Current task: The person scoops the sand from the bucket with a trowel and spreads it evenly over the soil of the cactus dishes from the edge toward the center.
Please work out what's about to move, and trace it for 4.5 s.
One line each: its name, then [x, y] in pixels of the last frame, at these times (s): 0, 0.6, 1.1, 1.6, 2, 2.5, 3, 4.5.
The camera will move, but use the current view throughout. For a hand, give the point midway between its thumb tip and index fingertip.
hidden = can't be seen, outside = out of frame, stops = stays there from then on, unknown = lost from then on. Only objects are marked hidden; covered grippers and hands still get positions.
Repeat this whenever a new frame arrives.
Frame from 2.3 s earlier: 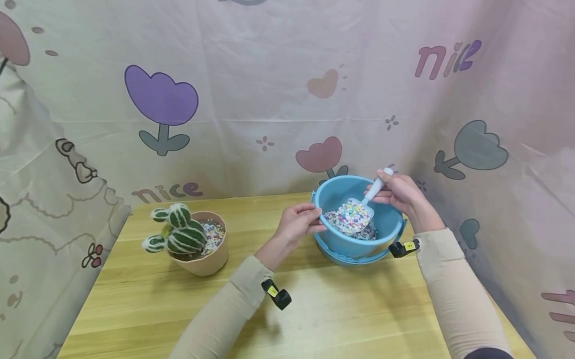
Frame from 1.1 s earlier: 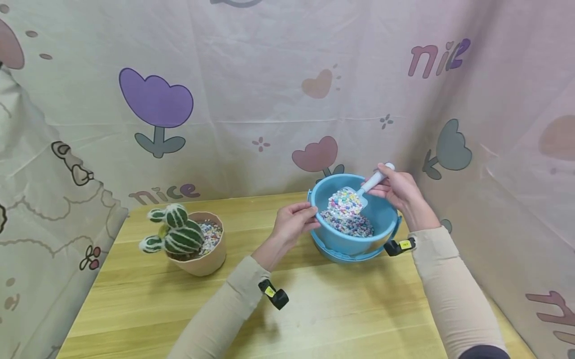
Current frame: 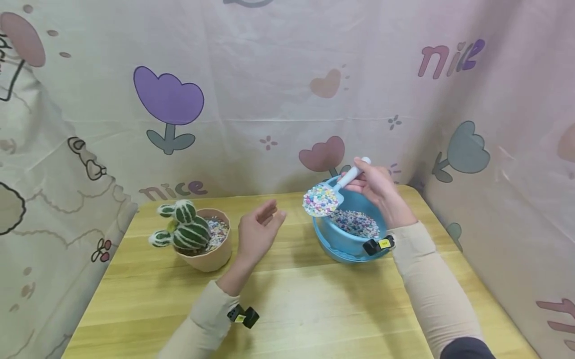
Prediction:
light blue plastic trowel: [335, 189] [310, 192] [293, 193] [276, 194] [267, 196] [259, 198] [253, 203] [246, 207]
left hand: [274, 207] [234, 190] [187, 188] [149, 206] [129, 222] [129, 247] [168, 250] [184, 245]
right hand: [350, 161] [324, 162] [306, 162] [289, 164] [281, 166] [273, 170] [267, 175] [258, 180]

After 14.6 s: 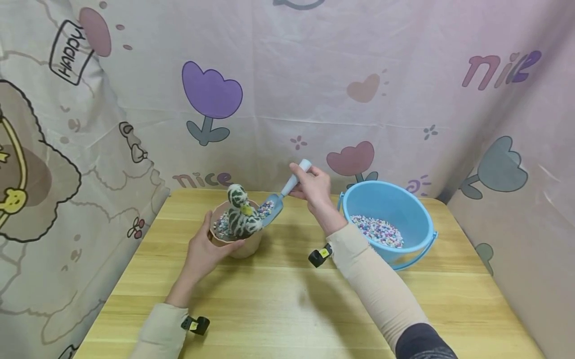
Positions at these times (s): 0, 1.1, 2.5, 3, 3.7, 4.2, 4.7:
light blue plastic trowel: [280, 195] [281, 194] [283, 188] [303, 178] [347, 167] [380, 171] [385, 182]
left hand: [216, 227] [219, 227] [217, 228] [214, 207] [287, 209] [322, 211] [341, 212]
right hand: [286, 167] [285, 164] [287, 155] [315, 147] [366, 136] [399, 142] [397, 153]

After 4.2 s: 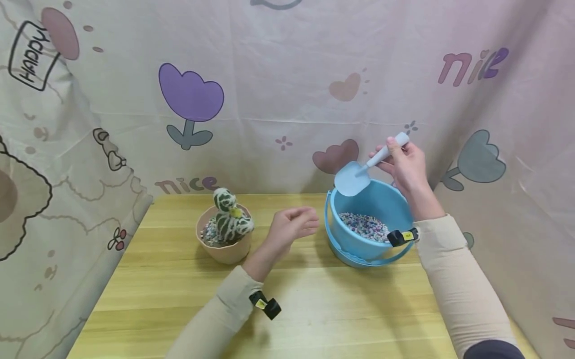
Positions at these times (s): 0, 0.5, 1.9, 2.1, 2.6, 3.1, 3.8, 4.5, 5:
light blue plastic trowel: [365, 169] [370, 179] [375, 209] [374, 210] [370, 214] [369, 214] [366, 217] [367, 217] [373, 211]
left hand: [310, 211] [328, 211] [335, 215] stops
right hand: [382, 139] [381, 150] [380, 187] [379, 187] [375, 187] [374, 188] [368, 189] [373, 186] [385, 181]

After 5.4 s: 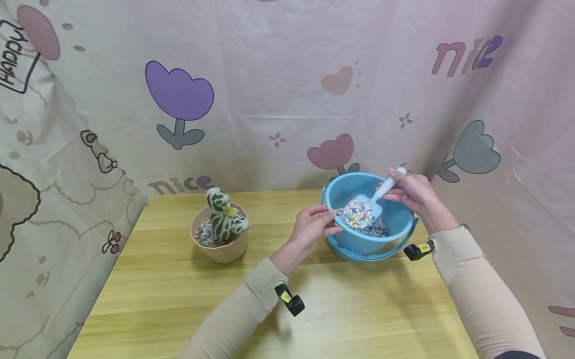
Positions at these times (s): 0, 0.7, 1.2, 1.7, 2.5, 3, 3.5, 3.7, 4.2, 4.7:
light blue plastic trowel: [370, 202] [371, 196] [365, 190] [354, 187] [337, 186] [322, 187] [309, 187] [303, 187] [289, 190] [282, 192]
left hand: [330, 212] [329, 212] [329, 212] [321, 208] [290, 180] [276, 172] [240, 163] [220, 165] [192, 181] [178, 200]
right hand: [385, 172] [390, 167] [386, 161] [378, 158] [357, 158] [340, 158] [326, 159] [320, 160] [306, 161] [298, 163]

